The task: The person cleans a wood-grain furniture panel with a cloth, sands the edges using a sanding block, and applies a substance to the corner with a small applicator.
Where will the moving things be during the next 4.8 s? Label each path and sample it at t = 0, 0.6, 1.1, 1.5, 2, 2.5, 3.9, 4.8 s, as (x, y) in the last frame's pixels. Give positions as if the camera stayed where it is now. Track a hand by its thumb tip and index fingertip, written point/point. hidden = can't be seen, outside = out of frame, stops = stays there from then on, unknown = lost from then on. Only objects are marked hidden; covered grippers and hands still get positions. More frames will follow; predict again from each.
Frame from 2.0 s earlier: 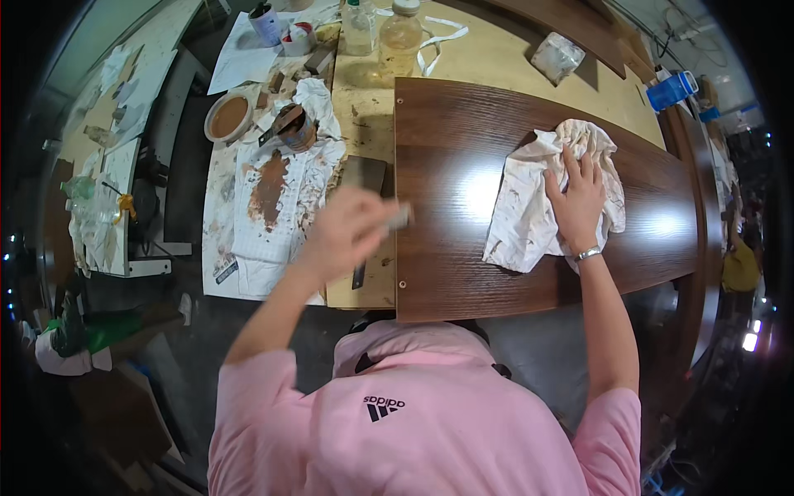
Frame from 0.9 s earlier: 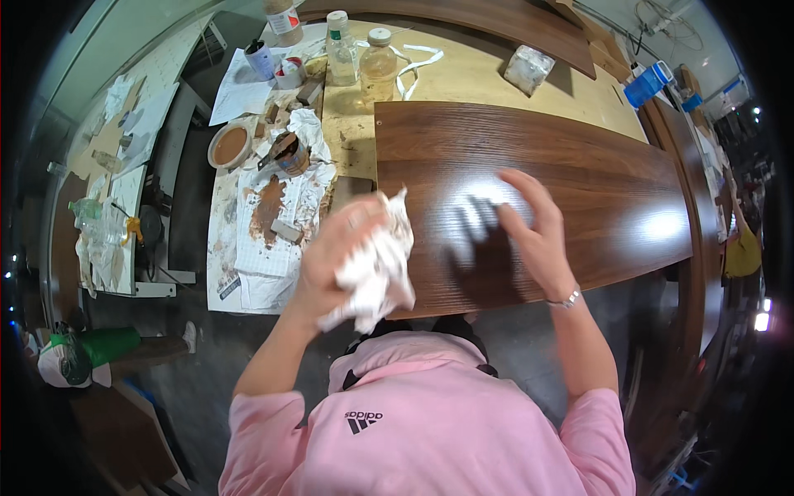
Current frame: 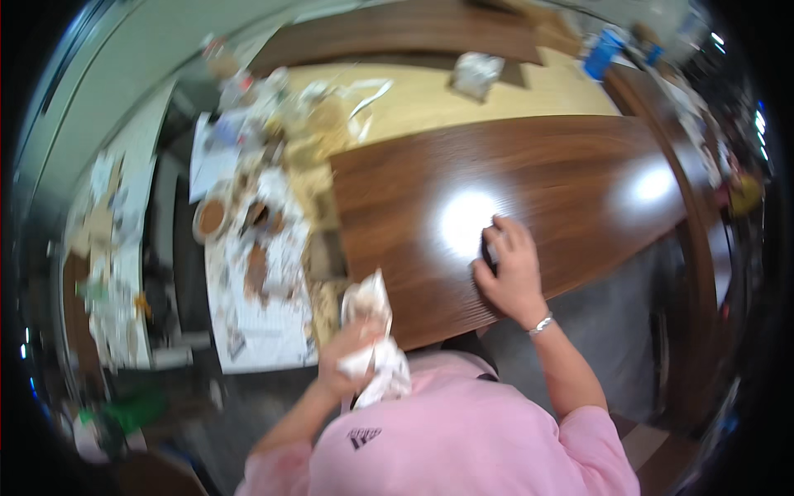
stained white cloth: (372, 337) (497, 220) (530, 185) (557, 186) (509, 155) (531, 168) (416, 249) (312, 238)
brown wood-grain panel: (496, 223) (496, 223) (496, 223) (496, 223) (563, 197) (571, 198) (562, 201) (545, 174)
left hand: (376, 367)/(379, 336) (364, 264)/(373, 223) (461, 186)/(473, 166) (539, 173)/(525, 130) (518, 137)/(509, 114) (538, 152)/(530, 127) (394, 213)/(394, 181) (230, 215)/(233, 199)
right hand: (480, 261)/(489, 233) (491, 239)/(496, 203) (495, 212)/(511, 177) (556, 168)/(557, 134) (567, 281)/(570, 240) (579, 271)/(578, 251) (587, 263)/(580, 240) (660, 144)/(671, 128)

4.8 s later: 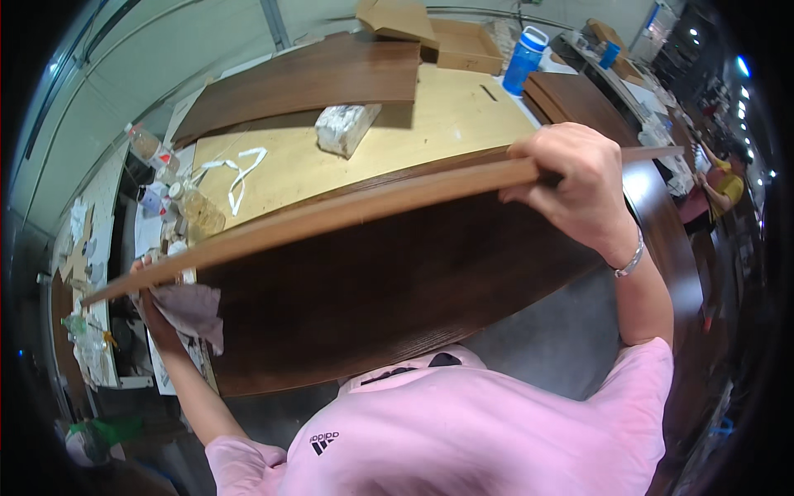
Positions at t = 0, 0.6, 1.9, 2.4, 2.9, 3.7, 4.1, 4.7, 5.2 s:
stained white cloth: (186, 310) (171, 373) (227, 399) (233, 399) (281, 338) (285, 259) (275, 265) stops
brown wood-grain panel: (391, 229) (308, 244) (359, 259) (360, 257) (326, 286) stops
large dark sanding block: hidden hidden hidden hidden (170, 363) (177, 332) (160, 272) (165, 266) (204, 386)
left hand: (124, 301)/(127, 285) (115, 332)/(131, 344) (203, 360)/(206, 374) (209, 356)/(205, 370) (255, 298)/(219, 273) (201, 342)/(185, 322) (187, 284)/(177, 251) (189, 281)/(181, 252) (219, 408)/(206, 387)
right hand: (498, 192)/(518, 161) (486, 81)/(484, 47) (572, 177)/(584, 185) (579, 173)/(584, 167) (316, 260)/(300, 223) (277, 290)/(265, 262) (271, 293)/(258, 267) (276, 293)/(262, 271) (273, 285)/(261, 265)

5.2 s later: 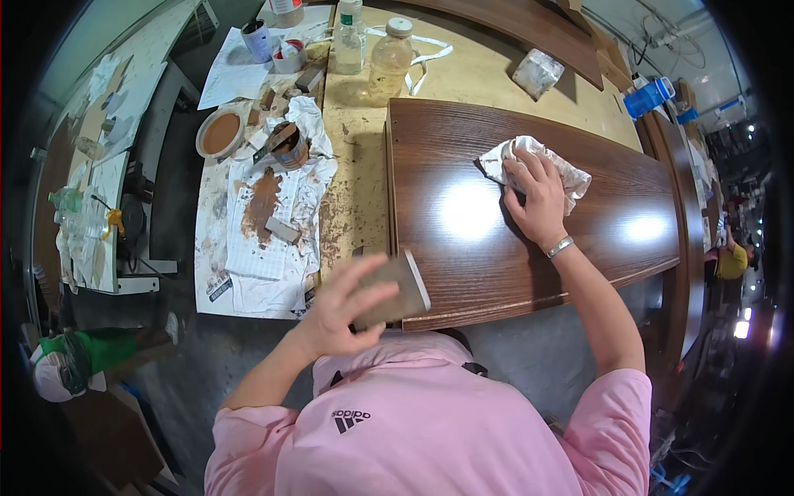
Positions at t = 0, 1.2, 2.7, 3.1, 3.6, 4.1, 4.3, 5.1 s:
stained white cloth: (536, 172) (518, 237) (490, 206) (476, 205) (493, 192) (489, 185) (487, 185) (485, 195)
large dark sanding block: (395, 289) (401, 94) (664, 163) (667, 166) (674, 265) (666, 267) (673, 258) (669, 261)
left hand: (376, 323)/(394, 290) (465, 282)/(464, 266) (513, 226)/(516, 190) (504, 224)/(506, 191) (526, 209)/(523, 178) (520, 202)/(515, 176) (519, 199)/(512, 174) (507, 214)/(523, 185)
right hand: (510, 189)/(510, 165) (392, 111)/(412, 90) (656, 165)/(661, 168) (659, 169)/(663, 169) (664, 273)/(676, 263) (656, 275)/(670, 265) (672, 265)/(671, 255) (663, 273)/(676, 262)

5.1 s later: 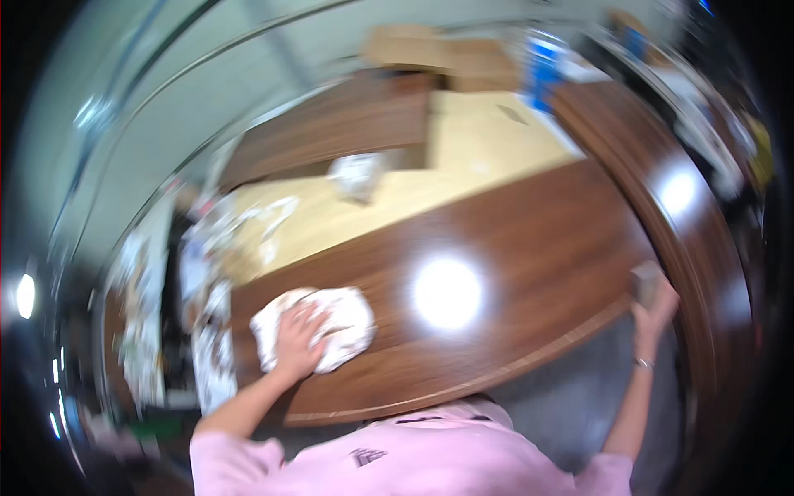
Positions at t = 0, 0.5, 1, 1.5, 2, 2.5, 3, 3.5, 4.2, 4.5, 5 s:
stained white cloth: (316, 327) (339, 310) (317, 328) (317, 328) (348, 314) (335, 311) (315, 313) (312, 315) (315, 309) (296, 336) (261, 360)
large dark sanding block: (645, 284) (542, 343) (285, 424) (228, 396) (245, 353) stops
small gray applicator block: (229, 365) (229, 365) (229, 365) (229, 365) (229, 365) (236, 364) (244, 350) (239, 281) (252, 402) (235, 412) (289, 392)
left hand: (324, 341)/(326, 315) (354, 327)/(348, 298) (245, 366)/(241, 349) (238, 418)/(224, 388) (248, 362)/(241, 346) (233, 369)/(232, 361) (246, 356)/(242, 344) (239, 289)/(238, 277) (252, 408)/(252, 400) (239, 419)/(229, 407) (256, 363)/(262, 351)
right hand: (640, 306)/(659, 279) (529, 364)/(560, 331) (303, 437)/(278, 405) (241, 413)/(237, 380) (332, 319)/(339, 293) (333, 302)/(323, 272) (314, 317)/(307, 291) (311, 320)/(304, 295) (310, 313)/(307, 287) (281, 325)/(286, 296) (284, 393)/(286, 379)

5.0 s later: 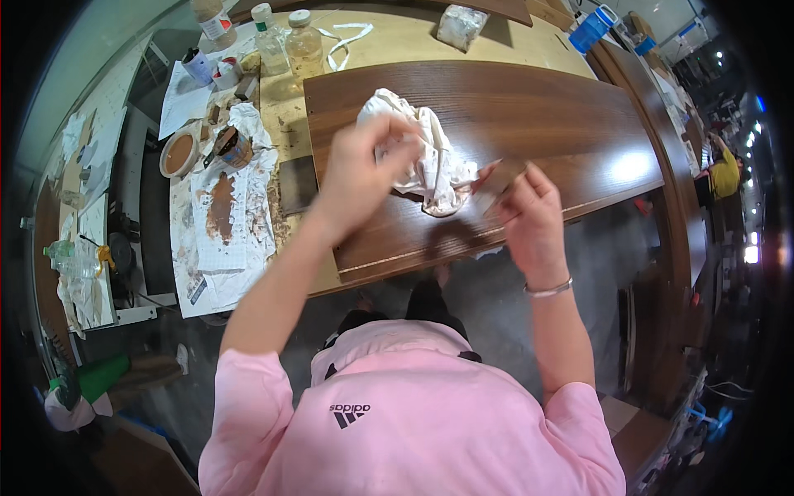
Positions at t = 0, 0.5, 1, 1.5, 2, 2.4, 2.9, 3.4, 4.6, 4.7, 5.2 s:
stained white cloth: (422, 149) (360, 263) (362, 242) (301, 340) (279, 300) (289, 232) (463, 114) (457, 115) (450, 115) stops
small gray applicator block: (501, 181) (513, 185) (503, 162) (306, 82) (332, 74) (522, 67) (558, 73) (580, 81) (644, 151) (651, 171) (633, 130)
left hand: (421, 150)/(417, 139) (342, 237)/(353, 215) (350, 217)/(353, 189) (282, 332)/(276, 317) (255, 298)/(251, 278) (258, 223)/(254, 201) (474, 139)/(467, 100) (464, 136)/(456, 102) (457, 132)/(443, 102) (456, 129)/(443, 97) (455, 128)/(440, 96)
right hand: (512, 176)/(494, 164) (521, 180)/(514, 176) (505, 154)/(497, 149) (309, 85)/(316, 86) (329, 82)/(340, 85) (522, 68)/(523, 72) (560, 78)/(561, 80) (581, 82)/(582, 87) (645, 156)/(643, 151) (653, 177)/(651, 171) (635, 131)/(632, 129)

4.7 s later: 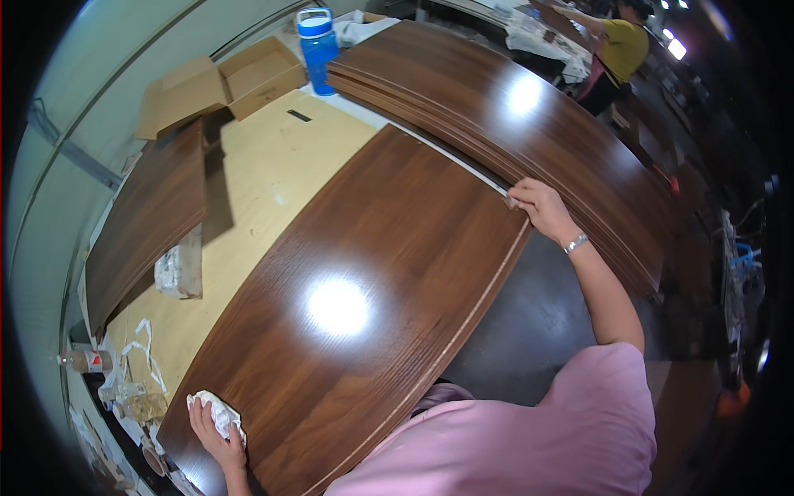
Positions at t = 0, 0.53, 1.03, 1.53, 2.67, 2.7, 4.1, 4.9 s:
stained white cloth: (220, 415) (219, 415) (223, 417) (223, 415) (211, 407) (212, 406) (269, 268) (185, 395)
small gray applicator block: (512, 200) (448, 161) (397, 123) (418, 136) (509, 267) (499, 289) (513, 259) (326, 488)
left hand: (230, 425)/(206, 404) (231, 423)/(204, 403) (236, 426)/(211, 407) (234, 424)/(211, 406) (221, 417)/(200, 397) (220, 417)/(200, 397) (275, 272)/(260, 247) (190, 397)/(172, 384)
right hand: (520, 204)/(511, 198) (452, 161)/(446, 162) (400, 125)/(394, 119) (424, 141)/(419, 136) (509, 272)/(511, 261) (494, 295)/(497, 284) (507, 264)/(512, 251) (327, 488)/(321, 483)

